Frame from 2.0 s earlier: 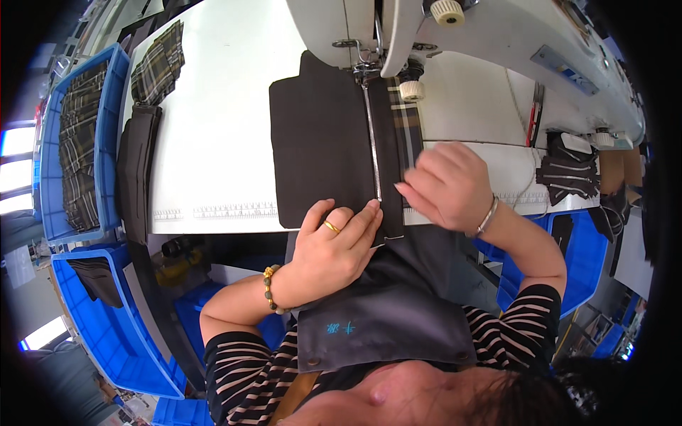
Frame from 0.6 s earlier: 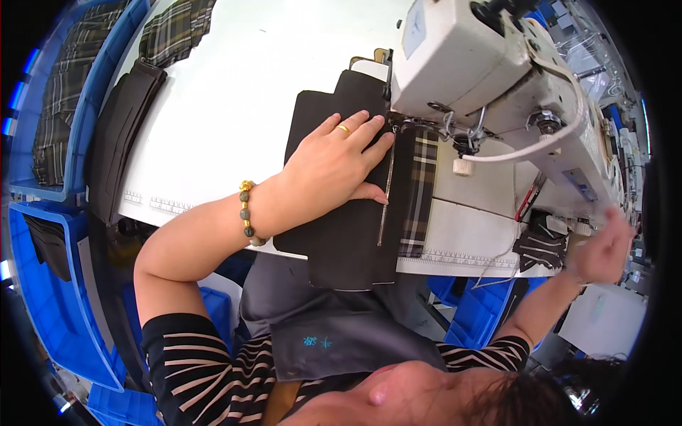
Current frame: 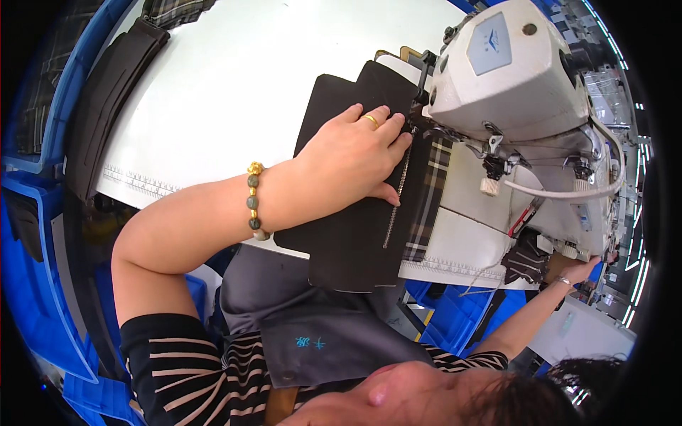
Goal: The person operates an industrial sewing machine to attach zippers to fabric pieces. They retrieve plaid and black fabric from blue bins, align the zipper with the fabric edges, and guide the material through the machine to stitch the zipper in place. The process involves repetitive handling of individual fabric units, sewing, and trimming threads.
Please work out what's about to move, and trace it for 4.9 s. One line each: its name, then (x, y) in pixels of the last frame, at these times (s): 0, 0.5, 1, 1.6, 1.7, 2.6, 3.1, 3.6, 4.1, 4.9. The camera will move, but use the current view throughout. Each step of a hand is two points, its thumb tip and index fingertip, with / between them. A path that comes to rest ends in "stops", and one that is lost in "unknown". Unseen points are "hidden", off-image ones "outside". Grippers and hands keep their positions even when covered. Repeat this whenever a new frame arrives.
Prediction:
black zippered fabric panel with plaid lining: (364, 200) (372, 205) (375, 209) (375, 209) (374, 209) (372, 207) stops

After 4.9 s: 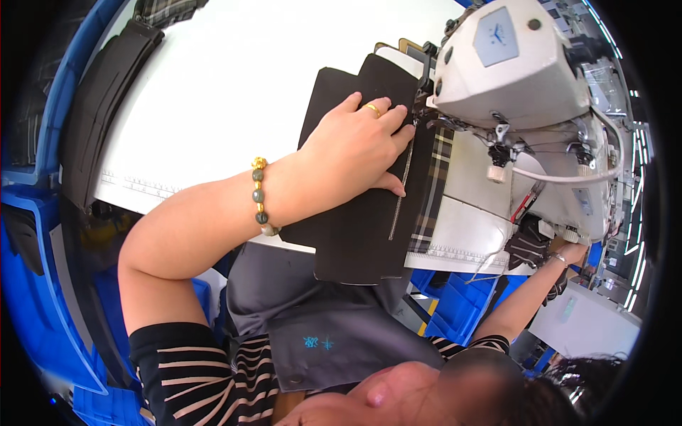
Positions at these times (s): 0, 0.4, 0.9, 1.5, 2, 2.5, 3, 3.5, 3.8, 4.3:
black zippered fabric panel with plaid lining: (373, 196) (377, 165) (375, 169) (379, 164) (378, 165) (376, 169) (374, 173) (376, 170) (378, 165) (380, 160)
left hand: (394, 184)/(408, 127) (388, 180)/(402, 120) (378, 183)/(398, 123) (383, 179)/(399, 122) (379, 182)/(393, 126) (374, 188)/(397, 133) (371, 193)/(394, 137) (373, 188)/(397, 132) (375, 185)/(396, 130) (376, 179)/(397, 125)
right hand: (586, 236)/(587, 229) (444, 186)/(455, 168) (396, 184)/(411, 150) (479, 132)/(474, 125) (428, 166)/(436, 136) (386, 213)/(404, 151) (384, 212)/(400, 151) (384, 207)/(404, 148) (385, 204)/(404, 148) (388, 198)/(411, 143)

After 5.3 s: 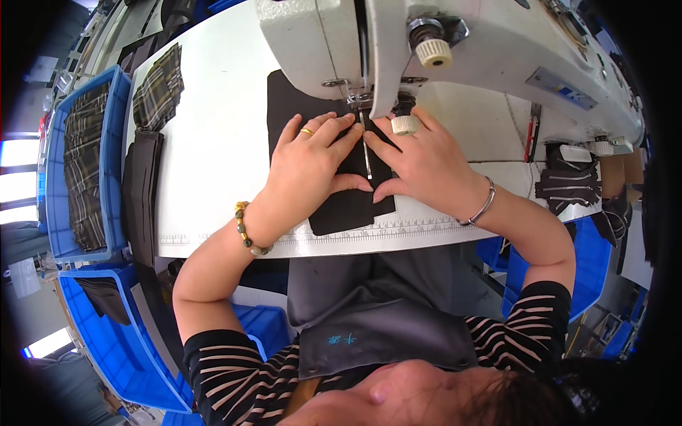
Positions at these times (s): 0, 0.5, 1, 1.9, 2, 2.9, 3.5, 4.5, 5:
black zippered fabric panel with plaid lining: (350, 154) (349, 147) (349, 145) (333, 110) (326, 103) (319, 108) (317, 107) stops
left hand: (359, 185)/(357, 126) (361, 177)/(353, 121) (358, 173)/(353, 120) (357, 170)/(357, 130) (359, 162)/(355, 125) (361, 163)/(358, 126) (361, 158)/(359, 126) (359, 150)/(356, 122) (356, 146)/(353, 121)
right hand: (382, 197)/(374, 140) (380, 189)/(379, 139) (381, 187)/(372, 133) (377, 183)/(373, 145) (376, 174)/(374, 139) (378, 174)/(379, 145) (398, 129)/(393, 128) (376, 152)/(374, 129) (386, 135)/(386, 124)

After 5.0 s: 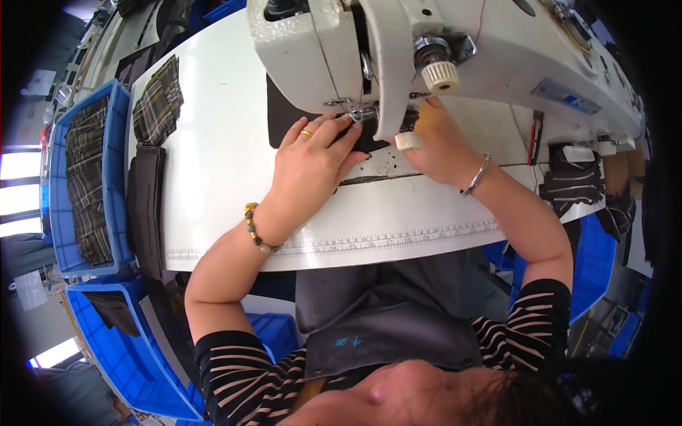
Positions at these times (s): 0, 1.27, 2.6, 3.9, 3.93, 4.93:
black zippered fabric panel with plaid lining: (314, 113) (430, 130) (463, 119) (383, 124) (382, 123) (370, 127)
left hand: (359, 156)/(356, 130) (362, 156)/(359, 135) (406, 148)/(427, 114) (328, 126)/(342, 105) (331, 122)/(345, 102) (284, 100)/(290, 79)

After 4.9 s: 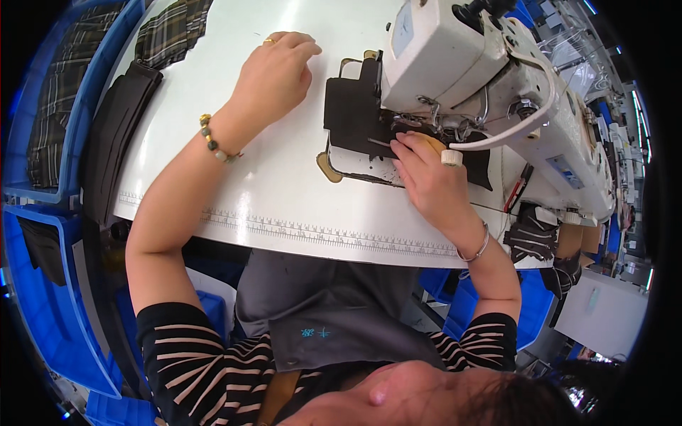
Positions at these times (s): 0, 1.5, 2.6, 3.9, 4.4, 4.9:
black zippered fabric panel with plaid lining: (384, 133) (409, 132) (410, 134) (424, 132) (434, 133) (439, 132)
left hand: (311, 75)/(326, 59) (343, 157)/(377, 130) (357, 149)/(380, 129) (338, 146)/(369, 133) (333, 140)/(362, 131) (335, 141)/(357, 132)
right hand: (397, 165)/(396, 144) (612, 212)/(609, 207) (615, 219)/(612, 209) (402, 157)/(395, 148) (396, 152)/(389, 134) (394, 150)/(388, 132)

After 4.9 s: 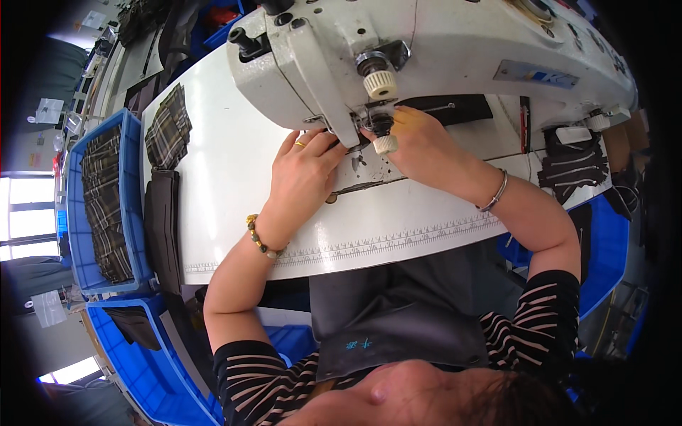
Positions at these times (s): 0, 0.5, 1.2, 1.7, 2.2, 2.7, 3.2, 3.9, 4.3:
black zippered fabric panel with plaid lining: (418, 106) (440, 114) (410, 206) (410, 204) (410, 200) (409, 208) (401, 171) stops
left hand: (329, 163)/(343, 147) (335, 166)/(347, 146) (363, 201)/(349, 149) (367, 200)/(351, 148) (368, 196)/(349, 146) (363, 187)/(348, 143) (356, 238)/(356, 223) (374, 243)/(375, 231) (373, 244)/(374, 239)
right hand: (385, 146)/(372, 132) (403, 149)/(396, 138) (388, 202)/(381, 154) (389, 201)/(379, 152) (391, 197)/(362, 142) (391, 214)/(379, 160) (411, 221)/(389, 205) (403, 242)/(382, 220) (405, 240)/(383, 219)

